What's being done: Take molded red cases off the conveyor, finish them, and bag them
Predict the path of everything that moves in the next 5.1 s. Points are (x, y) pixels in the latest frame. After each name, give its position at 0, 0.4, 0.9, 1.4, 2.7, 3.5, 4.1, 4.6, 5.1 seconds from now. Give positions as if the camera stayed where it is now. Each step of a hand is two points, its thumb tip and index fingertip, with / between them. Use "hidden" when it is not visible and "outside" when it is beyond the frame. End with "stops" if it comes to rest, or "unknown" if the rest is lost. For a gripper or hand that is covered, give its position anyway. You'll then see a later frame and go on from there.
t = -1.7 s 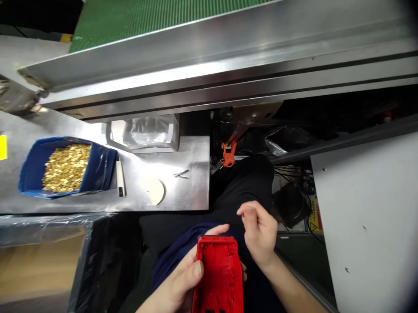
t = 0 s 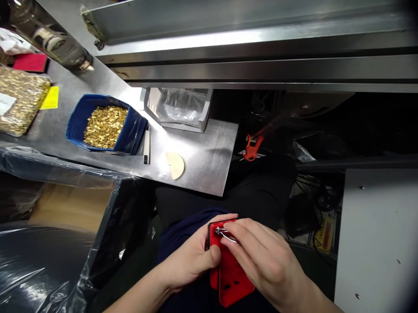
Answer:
red and black molded case: (229, 263) (229, 263) (228, 259) (228, 261) (216, 241) (225, 236) (228, 251) (226, 246) (225, 245)
metal nail clippers: (224, 234) (225, 233) (234, 221) (220, 230) (203, 157) stops
left hand: (218, 247)/(236, 217) (219, 248)/(238, 218) (213, 236)/(237, 222) (208, 236)/(240, 221) (229, 249)/(218, 207) (215, 201)/(228, 199) (212, 217)/(236, 215) (201, 209)/(213, 210) (210, 225)/(207, 224)
right hand: (230, 243)/(222, 233) (232, 244)/(224, 230) (236, 230)/(226, 221) (227, 238)/(217, 229) (224, 173)/(223, 172) (232, 260)/(229, 261) (242, 267)/(236, 277) (242, 269)/(233, 276) (242, 265)/(240, 276)

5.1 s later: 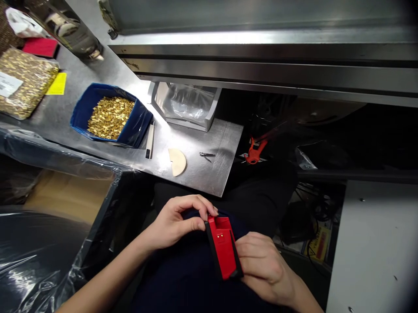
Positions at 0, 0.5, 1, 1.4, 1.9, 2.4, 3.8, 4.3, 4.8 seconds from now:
red and black molded case: (223, 246) (224, 242) (226, 229) (229, 227) (228, 229) (228, 228) (238, 217) (208, 229) (174, 237)
left hand: (209, 224)/(206, 223) (209, 218)/(210, 217) (222, 212)/(229, 199) (223, 203)/(232, 201) (227, 211)/(238, 215) (230, 208)/(237, 209) (236, 253)/(236, 191) (183, 190)/(213, 188) (164, 203)/(190, 203)
right hand: (239, 268)/(236, 278) (237, 267)/(230, 271) (227, 260)/(225, 255) (230, 242)/(226, 248) (228, 236)/(223, 242) (226, 234)/(225, 225) (256, 198)/(247, 204) (224, 202)/(211, 207) (170, 163)/(182, 151)

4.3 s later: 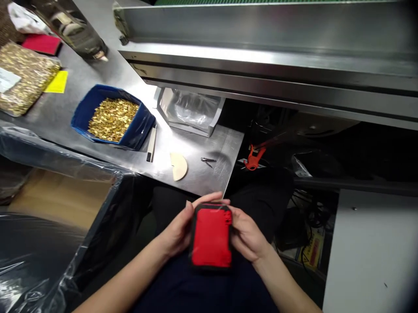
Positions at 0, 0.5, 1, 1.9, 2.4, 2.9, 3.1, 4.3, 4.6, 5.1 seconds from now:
red and black molded case: (212, 237) (175, 244) (185, 236) (195, 239) (195, 241) (191, 242) (190, 241) (188, 235) (180, 236) (182, 226)
cream half-round sponge: (179, 166) (176, 161) (211, 221) (209, 235) (210, 237) (205, 240) (206, 229) (191, 199) (175, 162) (175, 162)
left hand: (188, 197)/(216, 195) (166, 209)/(191, 209) (179, 208)/(194, 208) (193, 209)/(204, 213) (193, 209)/(205, 213) (190, 210)/(201, 215) (188, 210)/(200, 215) (182, 204)/(197, 213) (168, 206)/(189, 206) (174, 203)/(195, 202)
right hand: (227, 210)/(213, 214) (172, 168)/(185, 156) (215, 226)/(213, 223) (210, 244)/(215, 245) (210, 244)/(212, 245) (206, 244)/(208, 246) (206, 241)/(207, 242) (189, 201)/(197, 201) (183, 163)/(191, 153) (260, 161)/(251, 152)

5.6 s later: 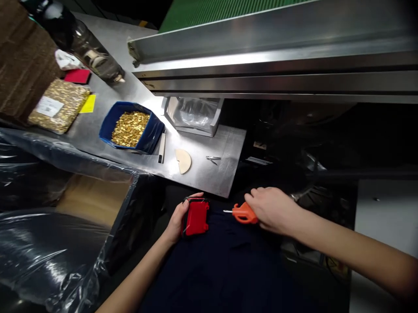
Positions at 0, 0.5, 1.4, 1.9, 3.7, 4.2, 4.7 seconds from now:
red and black molded case: (196, 217) (199, 210) (202, 212) (204, 208) (215, 180) stops
orange air blow gun: (244, 214) (239, 228) (242, 202) (255, 155) (257, 151) stops
small clear plastic bag: hidden hidden hidden hidden hidden (210, 140) (224, 165)
left hand: (190, 200)/(202, 194) (206, 224)/(199, 187) (201, 231)/(210, 189) (197, 193)/(209, 186) unknown
right hand: (258, 215)/(254, 205) (258, 229)/(261, 229) (255, 199)/(253, 195) (262, 153)/(253, 148) (229, 202)/(231, 210) (203, 164)/(211, 160) (229, 163)/(238, 179)

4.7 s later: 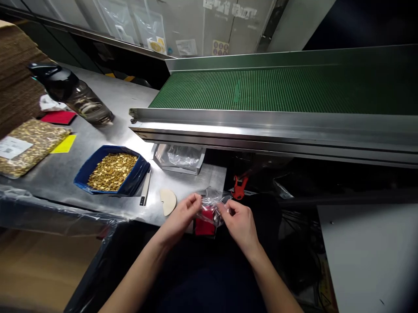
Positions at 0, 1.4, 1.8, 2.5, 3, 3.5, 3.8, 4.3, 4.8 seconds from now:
red and black molded case: (206, 221) (221, 220) (215, 235) (227, 240) (216, 246) (215, 246) (216, 247) (216, 242) (212, 243)
small clear plastic bag: (212, 207) (190, 223) (203, 218) (219, 229) (215, 235) (214, 240) (216, 249) (216, 245) (212, 241)
left hand: (206, 201)/(204, 205) (180, 218)/(172, 241) (198, 215)/(191, 238) (217, 238)/(220, 241) (209, 241)/(215, 245) (200, 251)/(205, 240) (199, 264)/(203, 248) (213, 245)/(214, 252) (214, 271)/(212, 218)
right hand: (216, 205)/(225, 220) (227, 227)/(224, 226) (226, 255)/(225, 257) (225, 243)/(226, 250) (227, 242)/(225, 236) (232, 236)/(232, 241) (239, 245)/(240, 251) (222, 248)/(212, 248) (217, 239)/(216, 243)

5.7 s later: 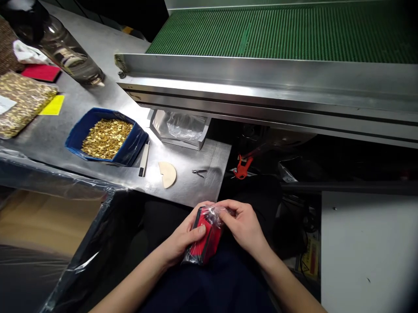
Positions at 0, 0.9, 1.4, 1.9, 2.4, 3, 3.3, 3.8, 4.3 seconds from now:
red and black molded case: (204, 237) (201, 243) (209, 230) (216, 224) (205, 223) (214, 232) (208, 224) (218, 214) (220, 226)
small clear plastic bag: (204, 233) (199, 238) (209, 230) (217, 216) (205, 222) (214, 232) (207, 229) (219, 212) (225, 227)
left hand: (207, 229)/(213, 209) (207, 217)/(211, 214) (215, 254)/(212, 199) (208, 247)/(233, 240) (193, 195)/(218, 207) (193, 219)/(217, 203) (211, 245)/(214, 206) (211, 234)/(221, 203) (208, 229)/(222, 217)
right hand: (216, 211)/(210, 210) (214, 223)/(207, 217) (216, 229)/(216, 232) (217, 239)/(213, 240) (217, 238)/(214, 242) (229, 214)/(225, 216) (224, 225)/(220, 226) (218, 232)/(214, 236) (239, 240)/(220, 221)

